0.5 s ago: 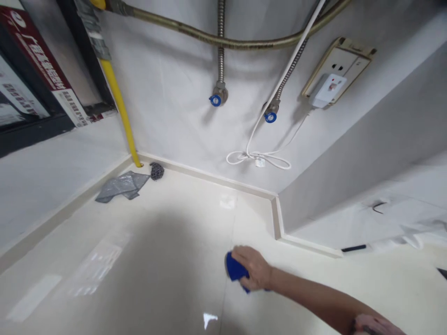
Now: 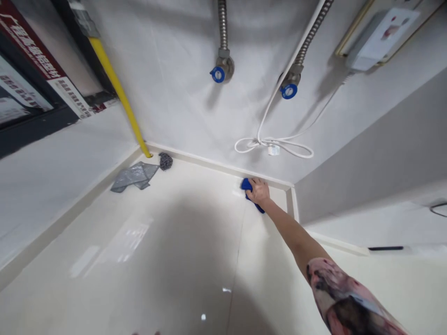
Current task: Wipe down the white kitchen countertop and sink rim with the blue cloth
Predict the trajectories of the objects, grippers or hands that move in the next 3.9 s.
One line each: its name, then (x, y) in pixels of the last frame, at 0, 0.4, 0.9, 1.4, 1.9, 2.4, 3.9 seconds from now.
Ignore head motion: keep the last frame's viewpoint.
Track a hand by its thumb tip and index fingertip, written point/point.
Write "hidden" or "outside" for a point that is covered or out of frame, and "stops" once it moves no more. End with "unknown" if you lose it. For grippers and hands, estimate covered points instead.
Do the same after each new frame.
blue cloth: (251, 194) (243, 255) (233, 318) (251, 226) outside (258, 269) (250, 331)
right hand: (248, 192)/(248, 181) (243, 264)/(238, 244) (233, 329)/(226, 297) (247, 227)/(245, 214) outside (251, 263)/(251, 245) (236, 307)/(225, 291)

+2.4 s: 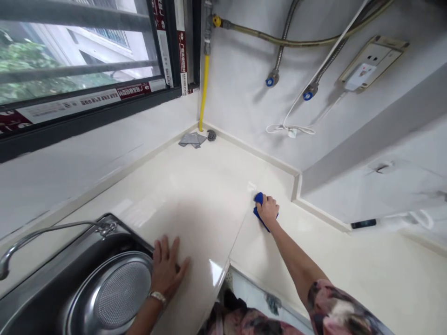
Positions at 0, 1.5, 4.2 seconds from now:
blue cloth: (262, 209) (250, 237) (339, 259)
left hand: (184, 257)/(176, 239) (182, 236)/(173, 226) unknown
right hand: (258, 204)/(260, 196) (243, 224)/(238, 215) (340, 244)/(352, 247)

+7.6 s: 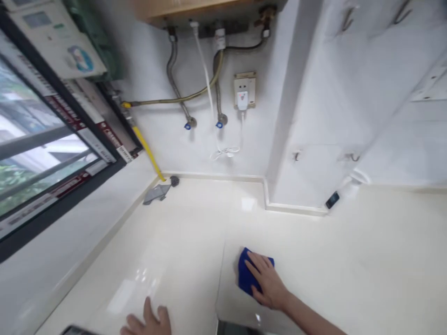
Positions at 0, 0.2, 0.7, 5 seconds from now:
blue cloth: (251, 272) (274, 267) (221, 224) (216, 276)
right hand: (255, 282)/(245, 258) (276, 275)/(268, 254) (216, 228)/(219, 214) (209, 292)/(208, 263)

